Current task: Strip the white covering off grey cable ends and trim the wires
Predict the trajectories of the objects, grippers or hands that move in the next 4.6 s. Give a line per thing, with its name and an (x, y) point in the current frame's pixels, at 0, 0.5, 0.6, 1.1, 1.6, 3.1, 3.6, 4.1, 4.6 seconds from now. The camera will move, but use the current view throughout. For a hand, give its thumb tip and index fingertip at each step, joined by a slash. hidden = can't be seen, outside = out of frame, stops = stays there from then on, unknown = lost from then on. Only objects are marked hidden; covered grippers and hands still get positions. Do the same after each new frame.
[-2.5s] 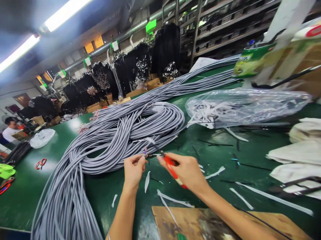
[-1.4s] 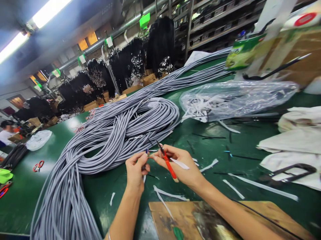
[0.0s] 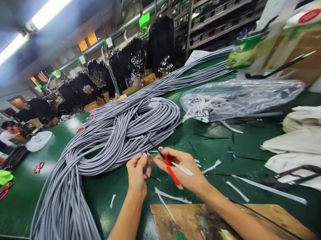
red-handled scissors: (170, 168) (167, 169) (167, 169) (168, 170) hidden (155, 174) (174, 172) (237, 181) (228, 202)
grey cable: (145, 163) (145, 169) (145, 169) (145, 162) (149, 161) (141, 161) (138, 157) (149, 215) hidden
left hand: (149, 153)/(151, 156) (150, 153)/(146, 160) (150, 154)/(148, 159) (150, 158)/(147, 155) (156, 159)/(152, 159) (140, 161)/(151, 166) (144, 155)/(136, 152) (154, 203)/(152, 209) (110, 173)/(111, 169)
right hand: (150, 160)/(163, 164) (151, 159)/(164, 164) (151, 158)/(164, 163) (150, 160)/(164, 165) (154, 157)/(163, 160) (156, 164)/(156, 166) (161, 152)/(169, 164) (171, 154)/(170, 154) (159, 162)/(158, 164)

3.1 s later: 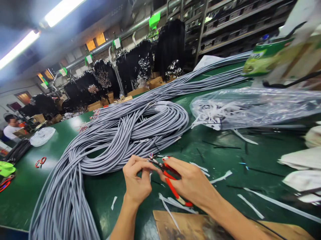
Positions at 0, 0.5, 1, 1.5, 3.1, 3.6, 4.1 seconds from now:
red-handled scissors: (172, 180) (181, 169) (215, 167) (207, 168) stops
grey cable: (146, 164) (143, 160) (154, 221) hidden hidden hidden hidden
left hand: (146, 164)/(157, 170) (151, 158)/(142, 154) (160, 209)/(157, 215) (113, 173)/(114, 169) unknown
right hand: (162, 169)/(161, 170) (168, 157)/(176, 170) (177, 159)/(176, 159) (163, 167)/(162, 169) unknown

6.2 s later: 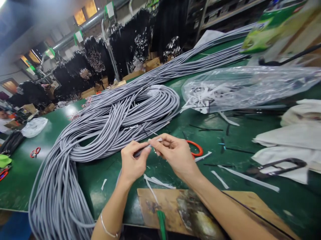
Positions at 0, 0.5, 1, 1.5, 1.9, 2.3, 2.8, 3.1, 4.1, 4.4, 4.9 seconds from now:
grey cable: (142, 150) (134, 144) (139, 147) (134, 144) (134, 145) (137, 146) (139, 142) (139, 146) (135, 146) (137, 147) (135, 143)
left hand: (149, 146)/(153, 144) (141, 143)/(145, 139) (147, 146)/(153, 144) (143, 143)/(146, 142) (144, 145)/(147, 143) (147, 147)/(150, 147) (143, 144)/(147, 139) (148, 147)/(153, 142) (149, 146)/(153, 145) (145, 147)/(152, 144) (143, 144)/(147, 145)
right hand: (147, 139)/(151, 144) (149, 144)/(149, 154) (149, 142)/(152, 155) (155, 143)/(155, 149) (152, 145)/(153, 150) (149, 153)/(148, 160) (156, 143)/(155, 147) (155, 144)/(155, 150) (153, 145)/(153, 150) (152, 151)/(152, 157) (153, 143)/(153, 144)

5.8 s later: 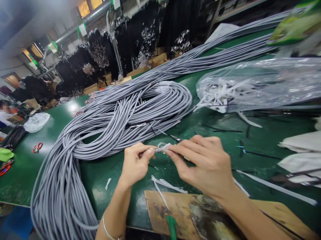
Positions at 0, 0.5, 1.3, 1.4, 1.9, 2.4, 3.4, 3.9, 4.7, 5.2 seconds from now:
grey cable: (156, 150) (154, 147) (159, 147) (159, 148) (162, 151) (162, 156) (160, 157) (165, 150) (157, 147) (156, 149)
thin black sleeve: hidden hidden (182, 158) (183, 156) (186, 146) hidden hidden hidden (182, 160) (180, 165)
left hand: (156, 148)/(163, 153) (156, 148)/(160, 149) (162, 146)/(162, 146) (162, 148)/(162, 146) (168, 151)/(167, 160) (174, 157)/(171, 155) (160, 146)/(156, 155) (172, 153)/(162, 153) (160, 147)/(158, 151) (161, 148)/(160, 153)
right hand: (167, 146)/(167, 151) (158, 148)/(160, 158) (166, 147)/(160, 148) (169, 146)/(164, 150) (164, 146)/(166, 151) (175, 144)/(169, 144) (167, 144)/(170, 154) (177, 142)/(172, 146) (166, 147)/(162, 152) (169, 150)/(160, 153)

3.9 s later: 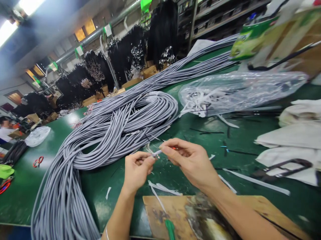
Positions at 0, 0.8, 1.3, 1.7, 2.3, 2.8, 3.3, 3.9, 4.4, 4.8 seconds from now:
grey cable: (153, 155) (147, 153) (146, 154) (146, 163) (147, 163) (147, 159) (147, 155) (148, 163) (146, 164) (144, 156)
thin black sleeve: hidden (168, 162) (166, 167) (165, 165) (170, 166) (168, 162) (167, 163) (163, 164) (160, 165) (164, 164)
left hand: (158, 156)/(153, 158) (148, 152)/(149, 157) (149, 153)/(151, 158) (161, 161)/(159, 165) (147, 148)/(151, 164) (141, 144)/(149, 159) (148, 150)/(148, 156) (151, 157)/(152, 162) (150, 149)/(150, 164) (141, 154)/(142, 148)
right hand: (160, 146)/(160, 151) (154, 152)/(152, 156) (156, 154)/(150, 158) (156, 154)/(150, 158) (156, 152)/(164, 169) (155, 149)/(157, 161) (150, 153)/(151, 159) (156, 148)/(153, 155) (146, 162)/(146, 171) (148, 156)/(151, 164)

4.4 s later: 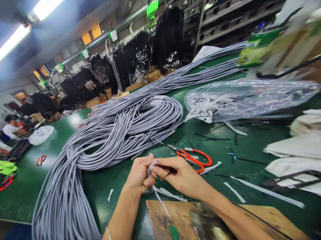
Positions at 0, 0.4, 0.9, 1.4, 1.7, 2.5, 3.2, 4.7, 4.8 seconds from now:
grey cable: (151, 167) (150, 159) (156, 164) (155, 165) (154, 158) (146, 154) (158, 159) (156, 160) (155, 158)
thin black sleeve: (166, 168) (170, 167) (177, 167) hidden hidden hidden hidden hidden hidden
left hand: (156, 152)/(155, 166) (147, 156)/(147, 150) (162, 162)/(165, 173) (157, 163)/(165, 165) (152, 156)/(158, 163) (146, 150)/(154, 153) (161, 159)/(169, 164) (158, 160)/(164, 157) (156, 159)/(162, 156)
right hand: (151, 165)/(151, 174) (153, 158)/(156, 167) (157, 157)/(163, 168) (153, 160)/(175, 174) (155, 152)/(160, 161) (154, 159)/(158, 172) (175, 143)/(174, 148) (167, 153)/(174, 162) (173, 156)/(174, 160)

